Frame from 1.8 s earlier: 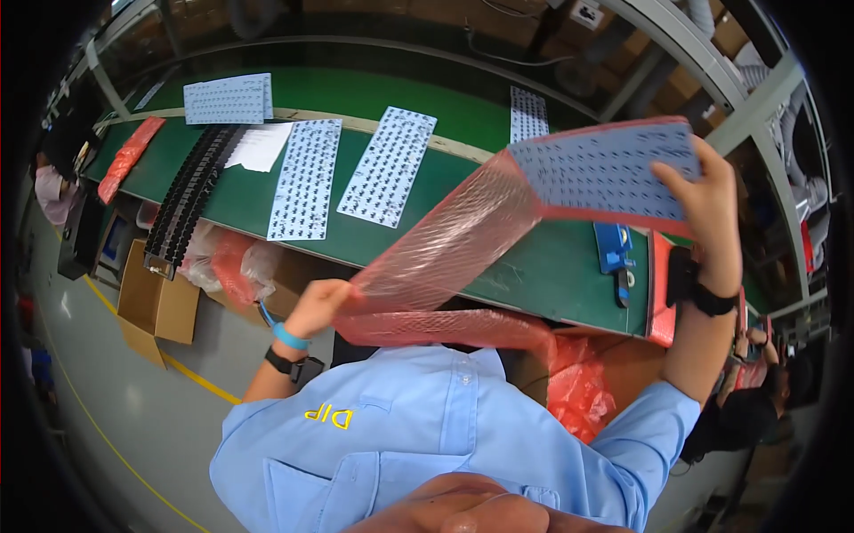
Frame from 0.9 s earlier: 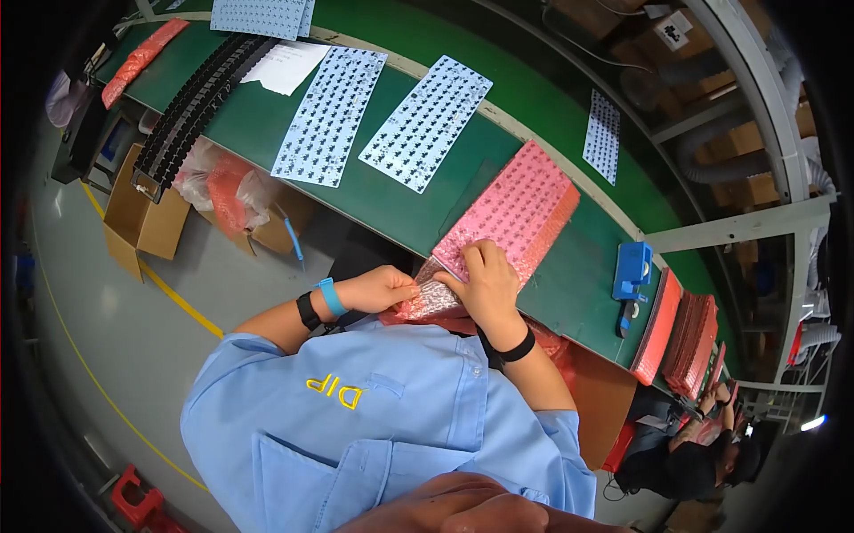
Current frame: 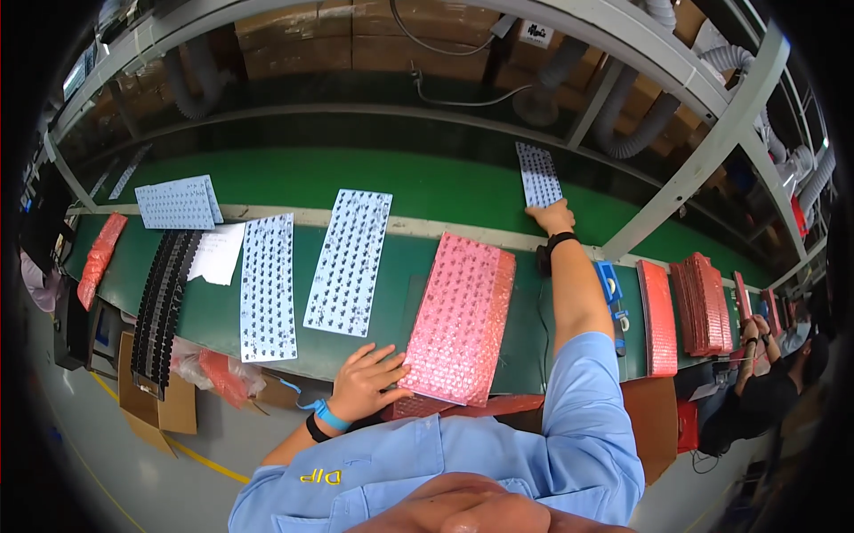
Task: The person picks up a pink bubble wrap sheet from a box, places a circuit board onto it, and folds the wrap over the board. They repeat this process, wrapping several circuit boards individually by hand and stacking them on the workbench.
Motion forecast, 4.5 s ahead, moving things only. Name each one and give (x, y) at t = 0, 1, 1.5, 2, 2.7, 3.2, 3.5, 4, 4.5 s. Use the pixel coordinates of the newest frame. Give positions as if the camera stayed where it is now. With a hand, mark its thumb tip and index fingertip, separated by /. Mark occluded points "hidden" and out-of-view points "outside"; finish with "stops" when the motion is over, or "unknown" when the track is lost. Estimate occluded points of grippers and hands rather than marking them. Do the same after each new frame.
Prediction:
pink bubble-wrapped bundle of circuit boards: (460, 317) (462, 349) (468, 333) (480, 336) (581, 394) (589, 339) (583, 270) (469, 316) (467, 313)
white keyboard circuit board: (539, 177) (457, 310) (422, 344) (388, 408) (628, 343) (595, 284) (575, 273) hidden hidden
left hand: (411, 392)/(406, 366) (415, 386)/(406, 353) (414, 388)/(408, 352) (419, 385)/(410, 356) (275, 383)/(281, 379) (313, 412)/(309, 409) (349, 409)/(347, 405) (397, 419)/(399, 412) (388, 403)/(383, 391)
right hand: (529, 207)/(563, 201) (484, 244)/(503, 225) (472, 255)/(482, 234) (518, 276)/(496, 231) (761, 311)/(771, 220) (710, 244)/(703, 177) (638, 239)/(638, 184) (428, 377)/(441, 360) (426, 371)/(438, 351)

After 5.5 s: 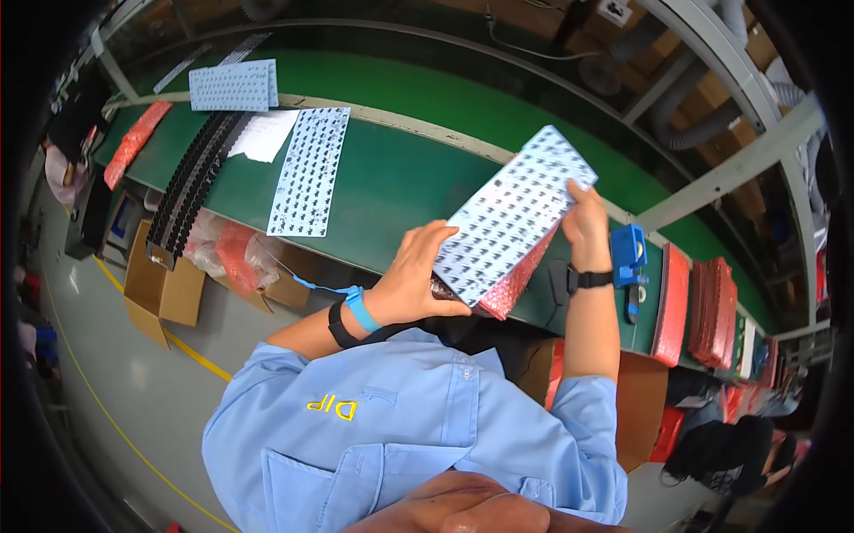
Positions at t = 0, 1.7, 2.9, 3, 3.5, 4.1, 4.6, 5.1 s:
pink bubble-wrapped bundle of circuit boards: (514, 277) (517, 266) (509, 301) (509, 301) (500, 293) (614, 270) (661, 194) (515, 224)
white keyboard circuit board: (514, 216) (517, 282) hidden hidden hidden (621, 287) (661, 190) hidden
left hand: (463, 302)/(454, 225) (415, 271)/(408, 257) (407, 293)/(401, 278) (407, 293)/(401, 278) (405, 283)/(404, 272) (345, 250)/(342, 247) (371, 293)/(372, 290) (414, 328)/(425, 325)
right hand: (572, 176)/(567, 165) (609, 272)/(622, 253) (579, 321)/(589, 293) (579, 322)/(588, 294) (555, 315)/(566, 286) (750, 326)/(773, 285) (746, 204)/(757, 171) (493, 274)/(502, 265)

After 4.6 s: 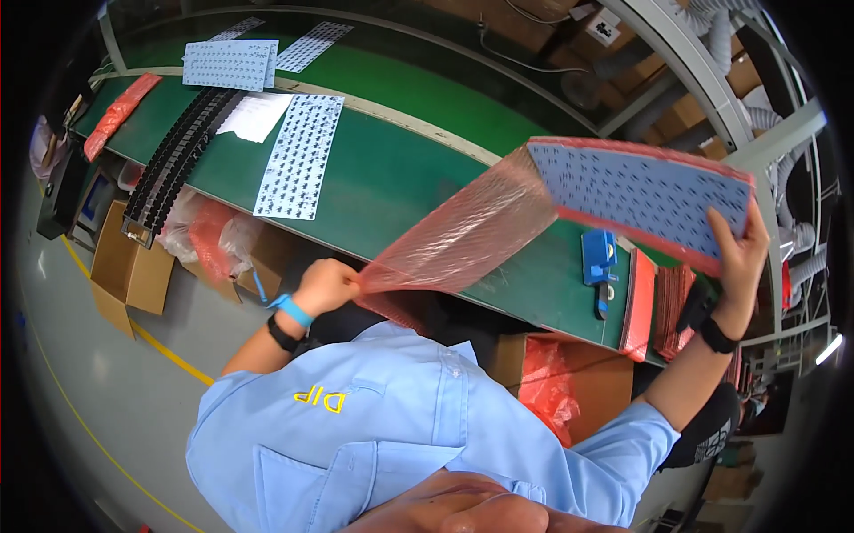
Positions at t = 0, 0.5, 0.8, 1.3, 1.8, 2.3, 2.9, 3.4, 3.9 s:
pink bubble-wrapped bundle of circuit boards: (640, 197) (500, 220) (492, 218) (495, 216) (494, 215) (494, 218) (495, 218) (497, 243) (486, 244)
white keyboard circuit board: (314, 45) (314, 45) (314, 45) (314, 45) (314, 45) (314, 45) (390, 57) (549, 188) (497, 219)
left hand: (353, 281)/(353, 278) (396, 317)/(406, 314) (390, 322)/(401, 317) (389, 326)/(402, 322) (391, 330)/(401, 326) (362, 218)/(361, 205) (377, 93)/(350, 68) (420, 271)/(429, 193) (441, 273)/(442, 233)
right hand: (715, 210)/(725, 183) (477, 266)/(486, 258) (465, 265)/(474, 244) (461, 268)/(445, 234) (455, 265)/(444, 238) (482, 285)/(493, 255) (475, 289)/(486, 277) (559, 208)/(538, 196) (528, 190)/(540, 182)

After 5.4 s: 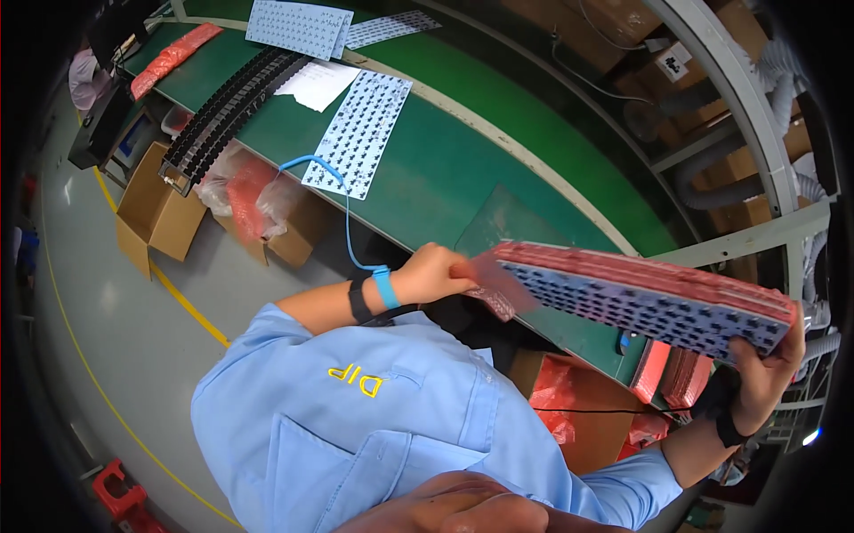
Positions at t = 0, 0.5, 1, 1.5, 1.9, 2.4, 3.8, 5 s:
pink bubble-wrapped bundle of circuit boards: (640, 286) (619, 204) (544, 234) (540, 242) stops
white keyboard circuit board: (640, 309) (627, 223) hidden hidden hidden hidden hidden hidden
left hand: (477, 287)/(476, 273) (438, 309)/(444, 310) (452, 310)/(453, 312) (468, 304)/(470, 308) (483, 257)/(484, 272) (501, 293)/(518, 266) stops
right hand: (732, 346)/(763, 296) (665, 234)/(679, 229) (498, 279)/(520, 266) (513, 315)/(532, 297) (527, 301)/(550, 284) (546, 293)/(577, 282) (600, 313)/(608, 333) (559, 202)/(581, 205)

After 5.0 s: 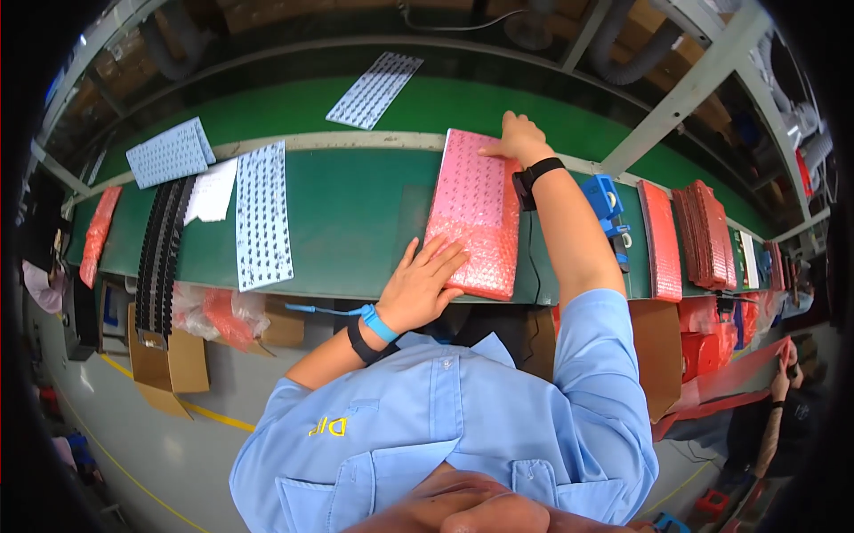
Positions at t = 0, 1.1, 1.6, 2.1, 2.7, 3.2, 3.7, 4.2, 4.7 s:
pink bubble-wrapped bundle of circuit boards: (476, 213) (620, 248) (668, 231) (669, 237) (671, 248) stops
white keyboard circuit board: (375, 91) (375, 91) (375, 91) (450, 92) (408, 146) (364, 189) stops
left hand: (460, 291)/(466, 254) (507, 275)/(514, 219) (425, 170)/(427, 155) (448, 134)/(409, 97) (378, 200)/(342, 155) (411, 270)/(415, 249) (443, 278)/(442, 271) (446, 289)/(438, 277) (445, 285)/(443, 272)
right hand: (478, 162)/(504, 151) (645, 323)/(643, 303) (692, 270)/(688, 262) (674, 297)/(683, 293) (530, 329)/(532, 327) (614, 340)/(608, 344) (539, 371)/(537, 369) (531, 344)/(551, 341) (562, 341)/(559, 340)

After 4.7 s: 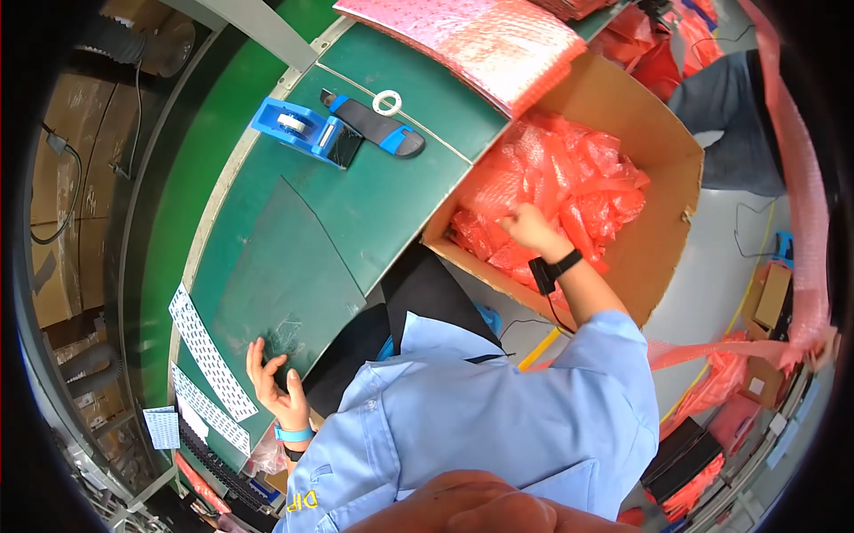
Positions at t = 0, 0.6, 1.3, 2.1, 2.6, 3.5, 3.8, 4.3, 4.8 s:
long pink bubble wrap strip: (496, 213) (360, 348) (332, 315) (229, 419) (245, 445) (229, 414) (259, 423) (206, 397) (254, 428)
white keyboard circuit board: hidden hidden hidden (667, 72) (638, 124) (327, 216) (290, 274) (263, 295) (235, 328)
left hand: (293, 370)/(284, 361) (309, 403)/(290, 370) (280, 382)/(268, 355) (197, 456)/(182, 440) (200, 445)/(187, 431) (179, 411)/(169, 401) (208, 403)/(198, 391) (211, 406)/(202, 388) (201, 435)/(186, 412)
right hand: (504, 220)/(505, 217) (373, 401)/(360, 387) (346, 398)/(306, 393) (368, 305)/(363, 300) (636, 233)/(619, 199) (310, 371)/(281, 323) (285, 384)/(263, 354) (267, 394)/(246, 375) (276, 409)/(251, 387)

